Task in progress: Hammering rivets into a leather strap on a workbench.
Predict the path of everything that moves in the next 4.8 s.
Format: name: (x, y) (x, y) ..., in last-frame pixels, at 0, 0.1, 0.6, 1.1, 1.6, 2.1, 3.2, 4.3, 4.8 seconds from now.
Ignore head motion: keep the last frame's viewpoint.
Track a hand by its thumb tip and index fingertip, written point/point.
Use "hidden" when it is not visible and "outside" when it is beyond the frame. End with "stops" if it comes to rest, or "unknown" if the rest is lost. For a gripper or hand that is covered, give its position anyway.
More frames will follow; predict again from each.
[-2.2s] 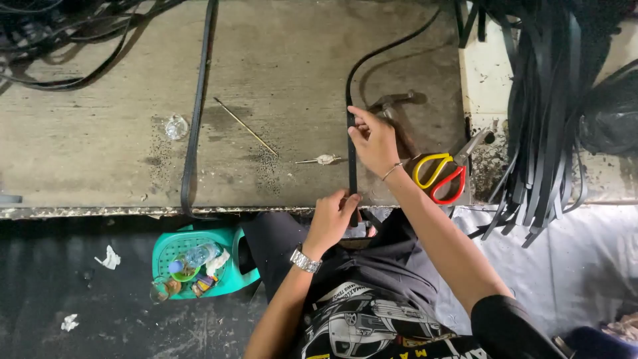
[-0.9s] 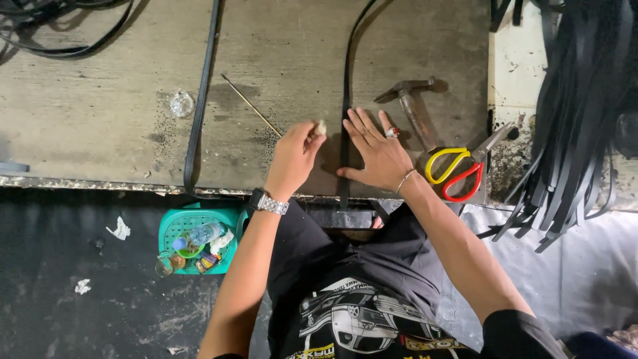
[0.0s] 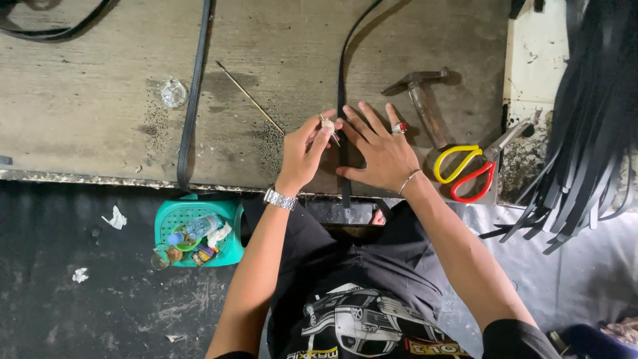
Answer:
metal punch with white wrapped grip: (328, 127) (327, 127) (331, 131) (332, 127) (335, 127) (336, 128) (337, 129) (345, 141) (343, 139)
left hand: (326, 128)/(333, 114) (324, 126)/(327, 104) (336, 136)/(340, 123) (334, 134)/(336, 117) (337, 132)/(337, 117) (338, 133)/(337, 118) (339, 136)/(338, 119) (348, 148)/(353, 136) (347, 143)/(351, 136)

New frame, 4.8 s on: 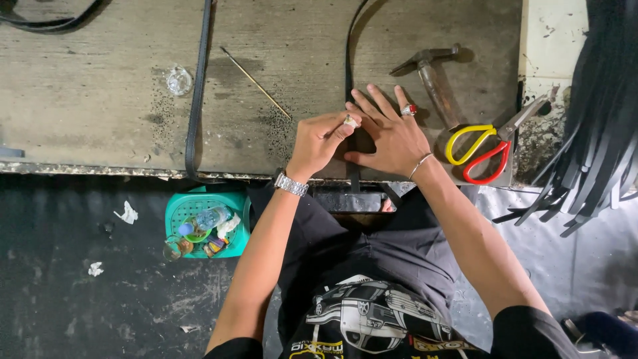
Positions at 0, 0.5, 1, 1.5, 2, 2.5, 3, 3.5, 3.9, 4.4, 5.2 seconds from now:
metal punch with white wrapped grip: (351, 122) (355, 124) (355, 124) (354, 127) (352, 125) (336, 106) (340, 109) (342, 111) (350, 117) stops
hammer with wooden handle: (434, 84) (437, 79) (400, 116) (408, 121) (426, 79) (426, 79) (426, 79) (426, 79) (426, 79) (429, 82) (430, 89)
left hand: (356, 124)/(359, 118) (357, 130)/(363, 124) (361, 131)/(363, 119) (360, 131)/(363, 118) (360, 129)/(361, 116) (337, 103)/(343, 98) (345, 107)/(351, 107) (346, 110)/(352, 107) (356, 120)/(356, 114) (355, 126)/(357, 111) (357, 128)/(358, 113)
right hand: (344, 158)/(348, 104) (437, 97)/(457, 93) (400, 142)/(418, 131) (410, 148)/(426, 140) (390, 116)/(397, 92) (346, 153)/(350, 109) (343, 156)/(351, 112) (343, 158)/(350, 113) (363, 135)/(364, 103) (421, 106)/(440, 112) (427, 116)/(453, 111)

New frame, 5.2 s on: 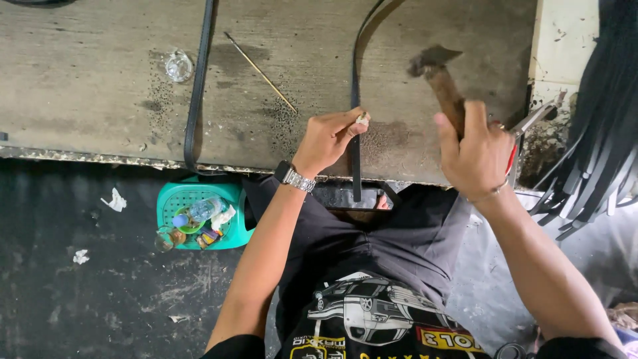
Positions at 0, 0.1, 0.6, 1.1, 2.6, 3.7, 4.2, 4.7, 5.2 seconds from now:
metal punch with white wrapped grip: (363, 119) (362, 120) (332, 101) (346, 105) (357, 119) (356, 113) (339, 106) (344, 108) (344, 108)
hammer with wooden handle: (446, 92) (453, 79) (457, 79) (457, 79) (397, 122) (464, 77) stops
left hand: (366, 127)/(368, 111) (367, 126)/(367, 109) (328, 98)/(341, 93) (349, 105)/(353, 99) (360, 123)/(361, 108) (358, 122)/(357, 106) (340, 106)/(348, 101) (344, 107)/(350, 100) (349, 108)/(353, 104)
right hand: (439, 118)/(465, 114) (447, 99)/(471, 93) (351, 145)/(354, 104) (349, 152)/(354, 112) (397, 142)/(416, 131) (356, 138)/(356, 104) (350, 155)/(353, 119) stops

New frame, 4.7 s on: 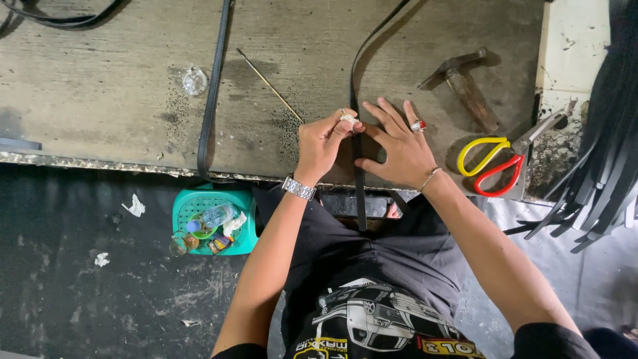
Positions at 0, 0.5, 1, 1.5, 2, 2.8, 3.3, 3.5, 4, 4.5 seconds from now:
metal punch with white wrapped grip: (349, 120) (349, 119) (350, 119) (352, 120) (357, 122) (362, 126) (362, 125) (359, 125) (339, 115) (341, 115)
hammer with wooden handle: (466, 90) (466, 90) (466, 90) (466, 90) (466, 90) (401, 128) (458, 87) (460, 85) (465, 90) (465, 90)
left hand: (350, 118)/(355, 112) (354, 120)/(358, 116) (355, 119)/(360, 115) (357, 120)/(361, 114) (360, 128)/(359, 116) (364, 135)/(365, 122) (363, 136)/(368, 127) (363, 132)/(365, 119) (337, 114)/(349, 112) (341, 113)/(348, 108)
right hand: (355, 164)/(359, 126) (356, 164)/(361, 126) (356, 164)/(360, 126) (356, 165)/(360, 126) (420, 121)/(424, 94) (405, 147)/(424, 148) (456, 105)/(478, 95) (460, 111)/(476, 92) (352, 150)/(355, 113) (349, 157)/(355, 119)

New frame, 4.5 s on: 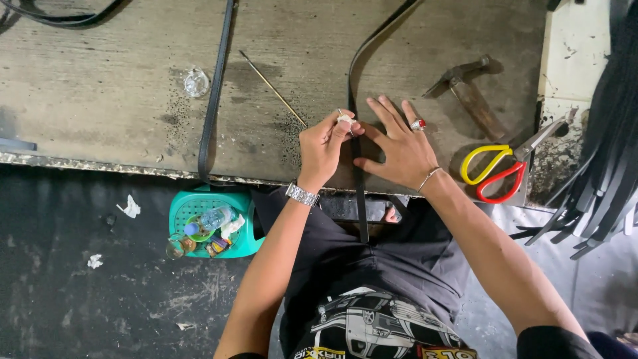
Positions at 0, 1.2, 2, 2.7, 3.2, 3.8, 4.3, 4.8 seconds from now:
metal punch with white wrapped grip: (346, 121) (357, 125) (359, 127) (325, 114) (347, 123) (355, 130) stops
hammer with wooden handle: (472, 99) (469, 97) (449, 101) (470, 94) (470, 94) (470, 94) (425, 125) (405, 136)
left hand: (347, 119)/(353, 114) (362, 133)/(366, 133) (362, 136)/(362, 123) (319, 113)/(334, 111) (348, 123)/(354, 118) (360, 134)/(362, 124) (361, 139)/(362, 127) (360, 141)/(362, 128)
right hand: (353, 162)/(359, 125) (460, 110)/(477, 121) (441, 121)/(463, 128) (348, 158)/(351, 118) (348, 165)/(354, 124) (409, 120)/(414, 86) (417, 141)/(431, 130) (403, 152)/(426, 156)

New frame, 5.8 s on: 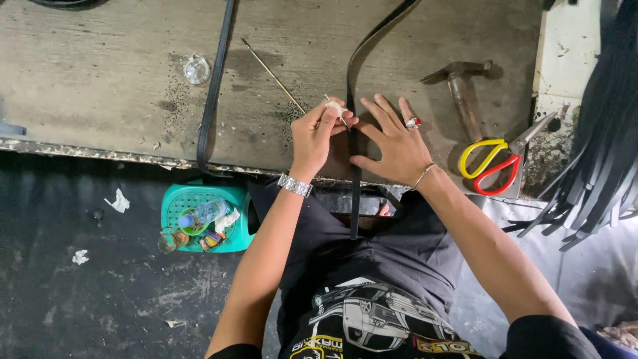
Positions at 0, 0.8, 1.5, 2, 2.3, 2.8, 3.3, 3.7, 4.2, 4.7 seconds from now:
metal punch with white wrapped grip: (335, 109) (343, 114) (351, 123) (355, 127) (354, 124) (352, 123) (322, 109) (339, 116) (346, 116) (352, 122)
hammer with wooden handle: (465, 101) (465, 101) (465, 101) (411, 120) (418, 124) (463, 80) (464, 85) stops
left hand: (332, 108)/(344, 104) (343, 114)/(350, 109) (358, 125)/(360, 117) (357, 131)/(358, 118) (355, 131)/(356, 119) (356, 127)/(361, 120) (316, 107)/(332, 107) (338, 113)/(347, 112) (349, 115)/(354, 112) (359, 121)/(361, 116)
right hand: (351, 160)/(355, 123) (351, 164)/(357, 118) (433, 107)/(465, 74) (406, 139)/(419, 126) (408, 141)/(423, 118) (458, 101)/(473, 75) (341, 155)/(343, 110) (345, 170)/(351, 119) stops

